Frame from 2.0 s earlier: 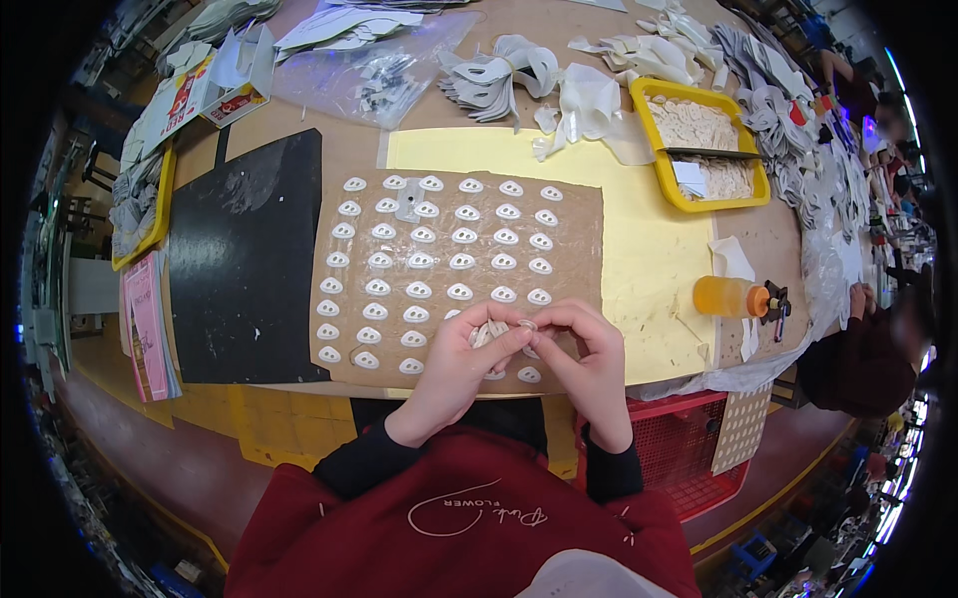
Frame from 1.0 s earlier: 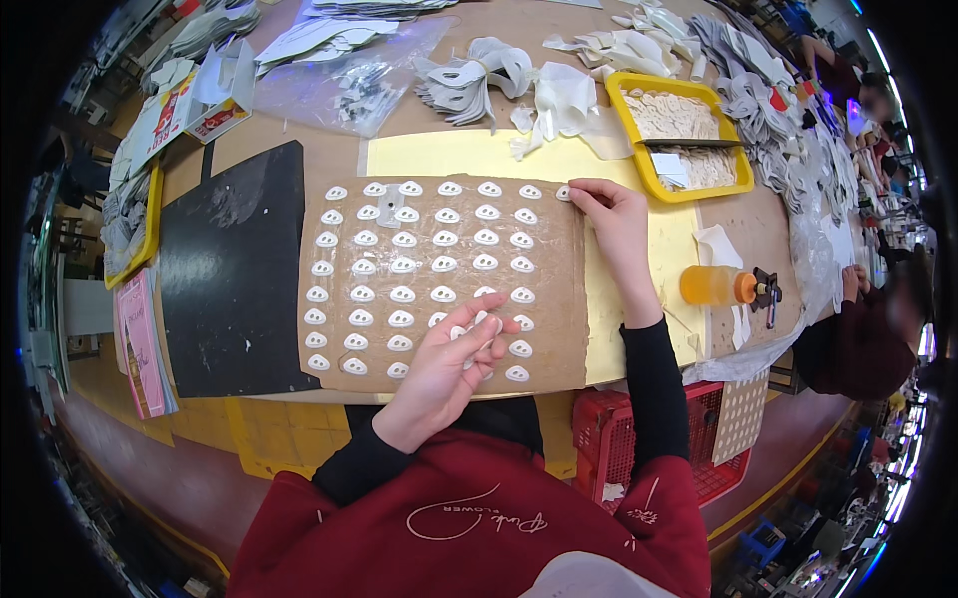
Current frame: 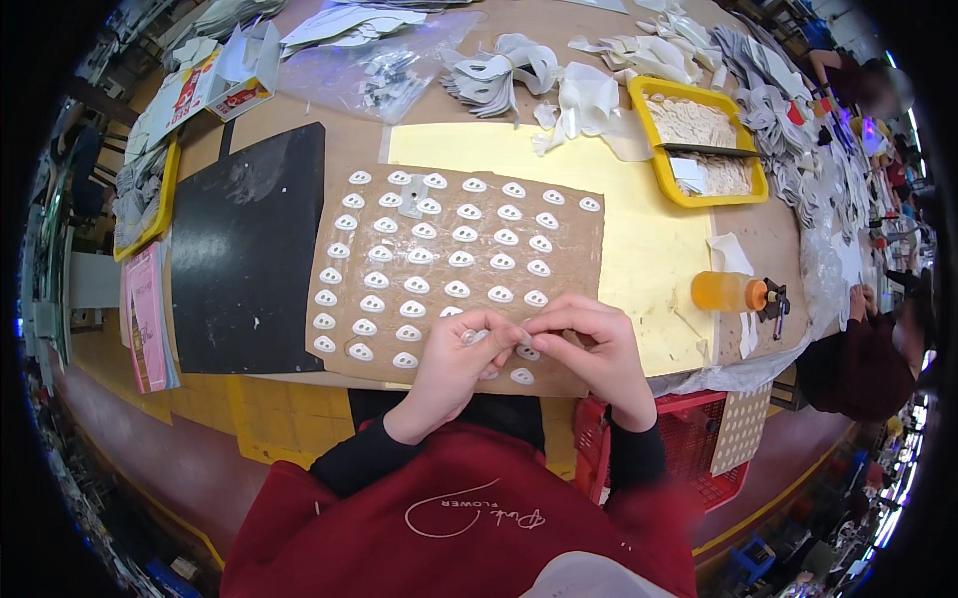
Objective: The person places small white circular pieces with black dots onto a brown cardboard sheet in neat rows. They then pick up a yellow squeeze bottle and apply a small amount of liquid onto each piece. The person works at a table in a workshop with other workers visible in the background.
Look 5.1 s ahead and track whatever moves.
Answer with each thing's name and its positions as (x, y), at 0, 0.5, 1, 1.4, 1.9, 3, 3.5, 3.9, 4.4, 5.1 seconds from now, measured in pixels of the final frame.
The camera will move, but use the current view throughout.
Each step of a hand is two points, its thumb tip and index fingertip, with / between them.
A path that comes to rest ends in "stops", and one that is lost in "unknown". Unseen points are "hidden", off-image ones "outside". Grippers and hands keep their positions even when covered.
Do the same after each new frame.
bunch of small white pieces: (476, 338) (499, 350) (488, 333) (491, 336) (488, 331) (513, 340) (498, 345) stops
small white piece with black dots: (524, 335) (596, 245) (588, 224) (589, 223) (589, 231) stops
small white piece with black dots: hidden hidden hidden hidden (532, 320) (579, 247) (585, 254) stops
small white piece with black dots: hidden hidden hidden hidden hidden hidden (540, 331) (542, 329) (583, 276) (576, 287)
left hand: (514, 324)/(519, 340) (508, 311)/(539, 311) (520, 324)/(523, 325) (525, 327)/(529, 326) (519, 322)/(519, 320) (533, 335)/(551, 322) (534, 339)/(543, 355) (527, 330)/(538, 337) (513, 320)/(529, 295) (532, 337)/(541, 351)
right hand: (538, 343)/(526, 325) (602, 256)/(599, 247) (589, 227)/(586, 217) (593, 223)/(588, 214) (592, 240)/(598, 229) (589, 253)/(582, 243) (579, 306)/(575, 289) (552, 342)/(545, 322) (596, 286)/(594, 275) (577, 306)/(576, 293)

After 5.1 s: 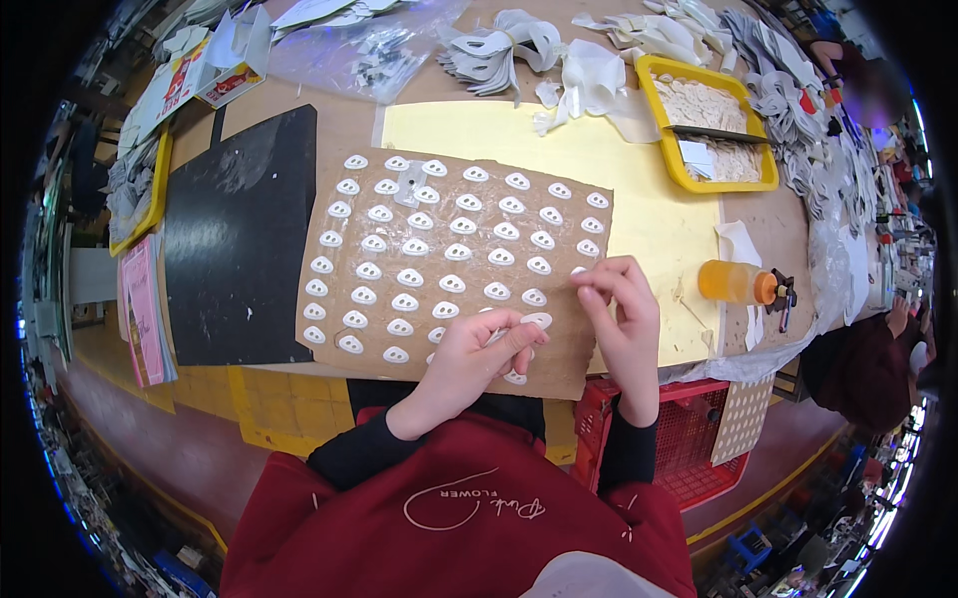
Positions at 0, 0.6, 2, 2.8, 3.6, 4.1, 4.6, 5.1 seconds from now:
bunch of small white pieces: (498, 335) (512, 361) (483, 339) (496, 347) (487, 342) (508, 352) (469, 327) (478, 344)
small white piece with black dots: (537, 320) (576, 300) stops
small white piece with black dots: hidden hidden (523, 337) (549, 342) (563, 323) stops
small white piece with black dots: hidden hidden hidden hidden hidden (526, 347) (565, 352) (557, 347)
left hand: (532, 327)/(542, 341) (531, 318)/(562, 323) (521, 333)/(528, 344) (537, 347)/(534, 349) (510, 338)/(532, 325) (531, 354)/(550, 320) (487, 326)/(510, 309) (491, 334)/(502, 335)
right hand: (580, 294)/(579, 281) (588, 310)/(593, 303) (588, 305)/(596, 305) (583, 331)/(593, 324) (575, 327)/(588, 326) (565, 358)/(571, 342) (574, 361)/(577, 356) (574, 354)/(584, 350)

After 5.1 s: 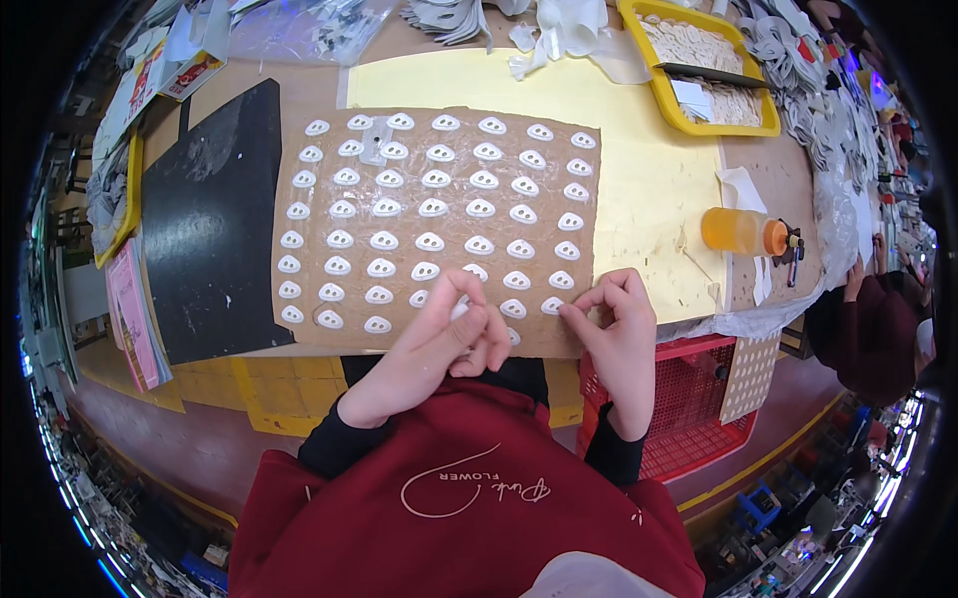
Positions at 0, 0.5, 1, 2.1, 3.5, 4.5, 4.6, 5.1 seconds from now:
brown cardboard sheet: (436, 224) (436, 224) (436, 224) (436, 224) (436, 224) (437, 231) (435, 226) (495, 160)
yellow squeeze bottle: (741, 232) (741, 232) (741, 232) (741, 232) (741, 232) (646, 311) (647, 312) (693, 274)
bunch of small white pieces: (461, 309) hidden hidden (438, 321) hidden hidden hidden hidden
small white piece with black dots: (582, 141) (582, 141) (582, 141) (582, 141) (582, 141) (594, 143) (595, 144) (672, 59)
small white piece with black dots: (579, 167) (579, 167) (579, 167) (579, 167) (579, 167) (590, 170) (592, 171) (668, 95)
small white piece with black dots: (576, 191) (576, 191) (576, 191) (576, 191) (576, 191) (584, 196) (587, 196) (666, 128)
small white piece with black dots: (570, 221) (570, 221) (570, 221) (570, 221) (570, 221) (578, 225) (580, 227) (652, 165)
small white piece with black dots: (567, 251) (567, 251) (567, 251) (567, 251) (567, 251) (576, 256) (577, 256) (656, 204)
small white piece with black dots: (561, 280) (561, 280) (561, 280) (561, 280) (561, 280) (569, 285) (570, 285) (650, 238)
small white piece with black dots: (552, 306) (554, 306) (555, 305) (555, 305) (555, 305) (560, 311) (562, 311) (640, 268)
small white piece with black dots: hidden hidden (553, 349) (548, 335) (548, 337) (553, 343) (553, 343) (634, 301)
left hand: (473, 298)/(488, 297) (529, 318)/(565, 311) (549, 356)/(543, 357) (434, 283)/(462, 279) (597, 58)/(605, 62) (281, 188)/(274, 154) (272, 184)/(269, 152) (230, 153)/(272, 129)
right hand: (571, 313)/(581, 309) (527, 375)/(531, 352) (560, 353)/(561, 345) (556, 336)/(565, 337) (657, 285)/(677, 282) (651, 324)/(633, 275) (654, 321)/(633, 273) (678, 288)/(670, 233)

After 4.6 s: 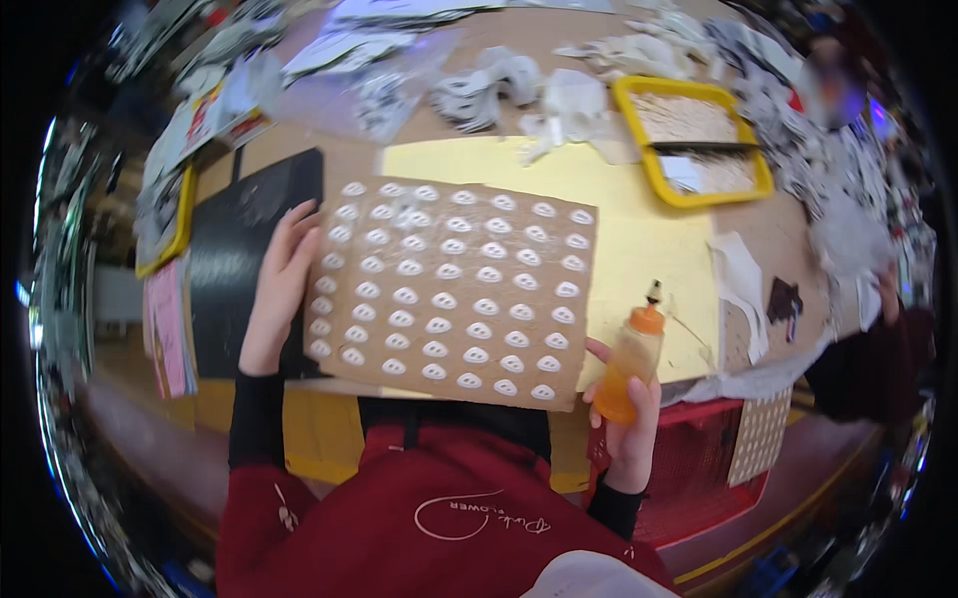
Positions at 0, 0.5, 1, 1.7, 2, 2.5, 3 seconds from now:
brown cardboard sheet: (448, 286) (492, 232) (485, 248) (502, 254) (511, 257) stops
yellow squeeze bottle: (629, 366) (668, 330) (693, 317) (717, 321) (715, 321) stops
small white piece with black dots: (581, 217) (638, 136) (595, 163) (605, 166) stops
small white piece with black dots: (578, 241) (635, 170) (593, 185) (603, 188) stops
small white piece with black dots: (573, 263) (633, 200) (593, 205) (602, 208) stops
small white piece with black dots: (567, 290) (623, 233) (589, 230) (599, 233) (607, 233) stops
small white piece with black dots: (563, 315) (625, 268) (594, 257) (601, 259) stops
small white piece with black dots: (557, 341) (620, 298) (592, 282) (599, 283) stops
small white piece with black dots: (549, 363) (611, 324) (588, 306) (595, 307) stops
small white piece with black dots: (542, 392) (607, 353) (589, 336) (595, 338) stops
left hand: (313, 234)/(311, 206) (279, 202)/(316, 188) (316, 207)/(348, 201) (323, 210)/(351, 204) unknown
right hand: (636, 375)/(624, 333) (653, 343)/(653, 294) (650, 341)/(714, 302) (681, 344)/(734, 318) (679, 344)/(732, 321) stops

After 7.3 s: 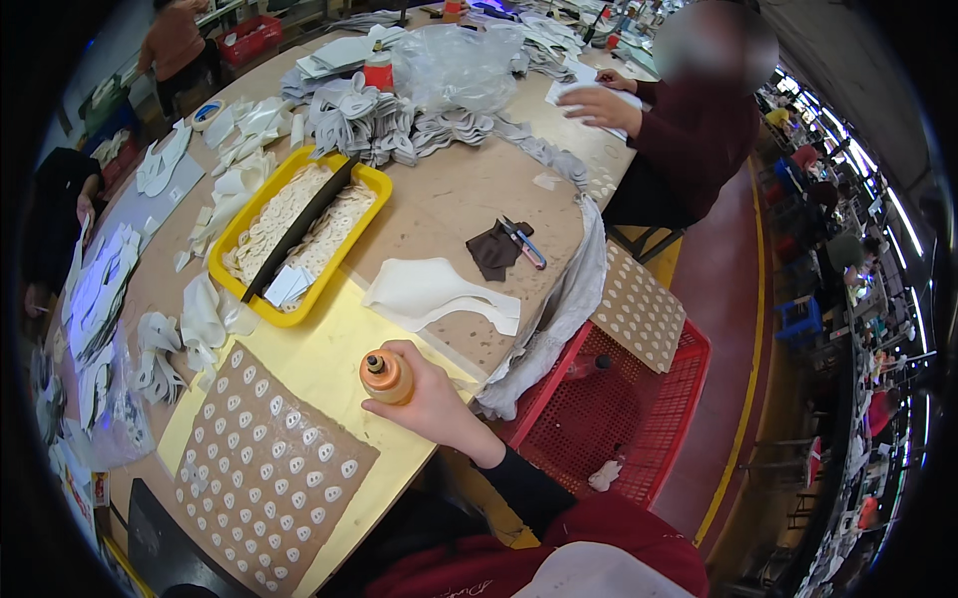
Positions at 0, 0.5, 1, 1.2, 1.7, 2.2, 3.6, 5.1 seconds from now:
brown cardboard sheet: (263, 469) (263, 469) (263, 469) (263, 469) (263, 469) hidden (251, 486) (226, 484)
yellow squeeze bottle: (388, 377) (381, 376) (375, 376) (378, 378) (416, 350) (593, 184) (398, 397) (331, 409)
small white piece with black dots: (237, 357) (237, 357) (237, 357) (237, 357) (237, 357) hidden (233, 358) (200, 338)
small white piece with black dots: (250, 374) (250, 374) (250, 374) (250, 374) (250, 374) hidden (251, 368) (220, 349)
small white piece with black dots: (262, 387) (262, 387) (262, 387) (262, 387) (262, 387) hidden (264, 382) (234, 362)
small white piece with black dots: (277, 405) (277, 405) (277, 405) (277, 405) (277, 405) hidden (278, 400) (249, 382)
small white piece with black dots: (293, 420) (293, 420) (293, 420) (293, 420) (293, 420) hidden (294, 414) (266, 396)
small white piece with black dots: (310, 435) (310, 435) (310, 435) (310, 435) (310, 435) hidden (310, 431) (282, 412)
small white piece with black dots: (326, 451) (326, 451) (326, 451) (326, 451) (326, 451) hidden (326, 447) (300, 427)
small white piece with black dots: (349, 468) (349, 468) (349, 468) (349, 468) (349, 468) hidden (350, 464) (322, 442)

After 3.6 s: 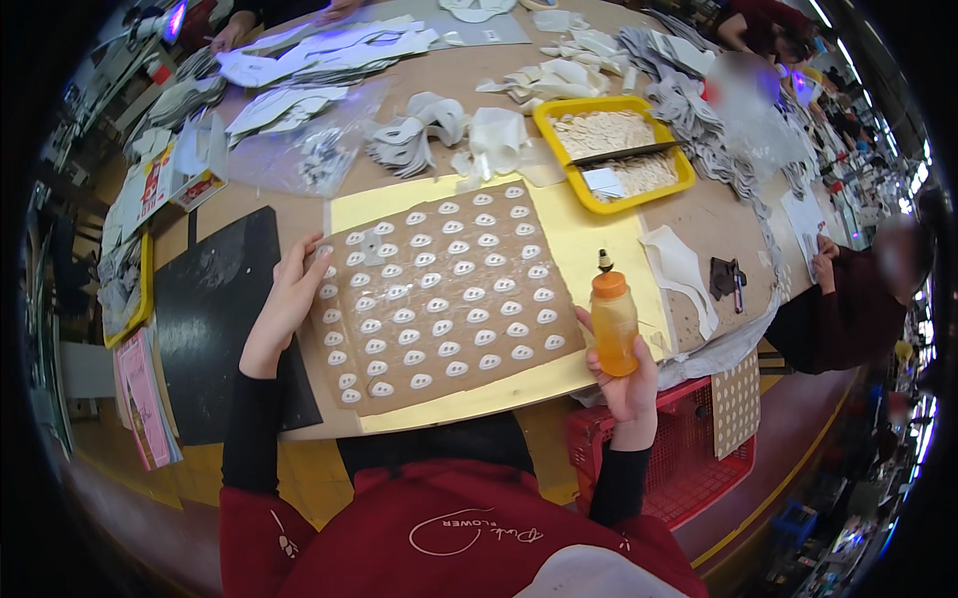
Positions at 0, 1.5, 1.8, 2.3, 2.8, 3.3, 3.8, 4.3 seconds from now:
brown cardboard sheet: (445, 298) (419, 279) (421, 273) (437, 276) (440, 279) (429, 280) (431, 280) (427, 291)
yellow squeeze bottle: (614, 321) (631, 291) (593, 316) (731, 307) (725, 317) (696, 400) (661, 387) (613, 374)
small white piece with black dots: (513, 191) (502, 153) (499, 154) (495, 157) (494, 160) (499, 156) (509, 152) (499, 156)
small white piece with black dots: (519, 211) (512, 175) (510, 176) (505, 179) (504, 180) (509, 177) (519, 174) (511, 176)
small white piece with black dots: (525, 229) (520, 195) (519, 195) (513, 196) (513, 198) (518, 195) stops
small white piece with black dots: (531, 251) (526, 219) (526, 219) (523, 217) (523, 219) (526, 219) stops
small white piece with black dots: (539, 272) (536, 241) stops
small white piece with black dots: (543, 295) (541, 263) (543, 262) stops
small white piece with black dots: (546, 315) (547, 285) (549, 282) (550, 280) (553, 279) (550, 283) (552, 285) (557, 281)
small white piece with black dots: (554, 342) (555, 309) (558, 307) (563, 304) (563, 304) (561, 306) (559, 308) (568, 304)
left hand: (324, 252)/(321, 233) (293, 246)/(336, 241) (297, 255)/(334, 250) (294, 262)/(329, 255) (294, 259)/(330, 253) (296, 258)/(327, 251) (294, 264)/(327, 253) (317, 302)/(346, 289)
right hand: (639, 334)/(606, 306) (726, 274)/(686, 219) (655, 319)/(703, 223) (737, 288)/(783, 279) (722, 298)/(779, 286) (682, 413)/(728, 331) (659, 388)/(699, 346) (645, 401)/(649, 330)

